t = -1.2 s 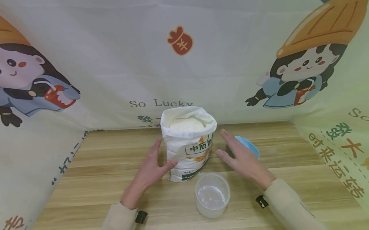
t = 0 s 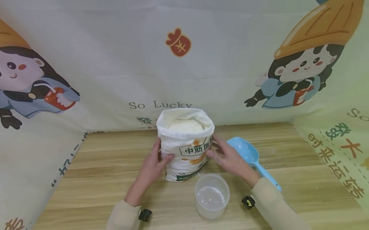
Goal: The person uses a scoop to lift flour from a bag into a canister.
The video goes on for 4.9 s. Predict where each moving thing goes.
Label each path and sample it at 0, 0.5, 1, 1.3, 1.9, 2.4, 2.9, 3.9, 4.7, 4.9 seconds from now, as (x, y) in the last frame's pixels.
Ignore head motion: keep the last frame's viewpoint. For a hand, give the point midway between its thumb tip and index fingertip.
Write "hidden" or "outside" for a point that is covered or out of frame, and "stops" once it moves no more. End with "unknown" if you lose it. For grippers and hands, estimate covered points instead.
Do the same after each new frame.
blue plastic scoop: (248, 157) (248, 157) (248, 157) (248, 157) (248, 157) (249, 158) (248, 158) (254, 143) (238, 117) (229, 115)
right hand: (202, 139) (206, 141) (227, 143) (237, 149) (249, 160) (250, 171) (249, 171) (257, 151) (246, 124) (239, 119)

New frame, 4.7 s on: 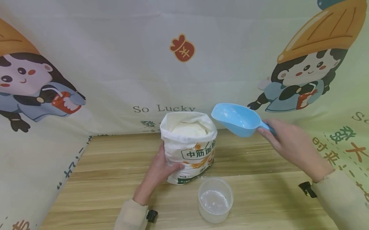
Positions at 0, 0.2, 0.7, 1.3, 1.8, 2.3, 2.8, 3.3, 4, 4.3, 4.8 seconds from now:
blue plastic scoop: (242, 121) (233, 119) (216, 117) (209, 124) (206, 129) (201, 130) (197, 129) (192, 129) (197, 127) (199, 125) (201, 124)
right hand: (250, 128) (242, 122) (228, 119) (218, 121) (211, 125) (205, 129) (201, 130) (198, 132) (204, 129) (205, 127) (209, 127)

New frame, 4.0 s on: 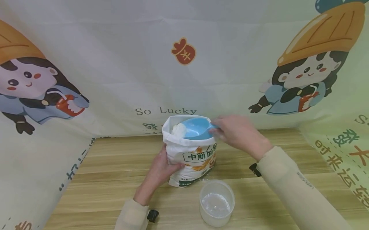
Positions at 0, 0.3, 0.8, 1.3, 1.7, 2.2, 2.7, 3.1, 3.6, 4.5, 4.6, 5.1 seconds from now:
blue plastic scoop: (198, 128) (200, 127) (203, 126) (205, 125) (208, 123) (216, 123) (224, 129) (237, 140) (246, 156) (244, 178) (244, 180) (241, 184)
right hand: (205, 131) (207, 129) (210, 129) (213, 129) (217, 128) (224, 129) (234, 136) (246, 145) (255, 157) (255, 172) (254, 173) (250, 175)

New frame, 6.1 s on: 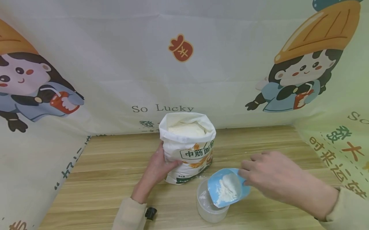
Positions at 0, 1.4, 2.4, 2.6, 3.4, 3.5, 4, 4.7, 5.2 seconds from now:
blue plastic scoop: (229, 187) (227, 181) (238, 164) (237, 157) (228, 124) (227, 122) (218, 117) (211, 123) (208, 127)
right hand: (239, 176) (238, 169) (247, 162) (248, 155) (240, 129) (238, 126) (230, 119) (222, 120) (214, 123)

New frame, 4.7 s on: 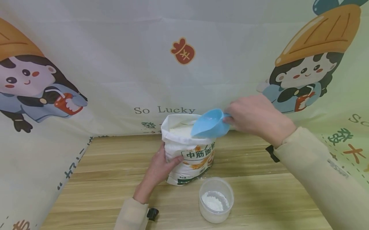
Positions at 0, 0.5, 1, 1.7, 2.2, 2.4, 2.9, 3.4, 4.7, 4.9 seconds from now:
blue plastic scoop: (212, 125) (209, 128) (204, 131) (199, 130) (196, 130) (196, 129) (194, 129) (193, 129) (199, 127) (200, 126)
right hand: (223, 122) (215, 124) (209, 126) (205, 130) (202, 132) (202, 132) (200, 134) (200, 134) (208, 130) (209, 128)

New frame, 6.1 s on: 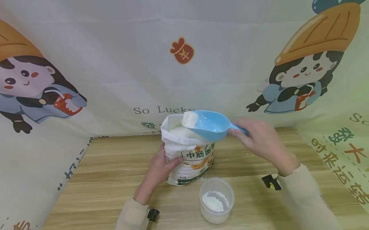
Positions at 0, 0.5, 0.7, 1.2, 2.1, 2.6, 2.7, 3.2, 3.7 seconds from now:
blue plastic scoop: (212, 125) (220, 130) (224, 132) (239, 139) (249, 165) (250, 178) (250, 179) (247, 183) (245, 183)
right hand: (222, 130) (231, 136) (235, 137) (249, 143) (259, 167) (260, 174) (260, 175) (259, 179) (255, 180)

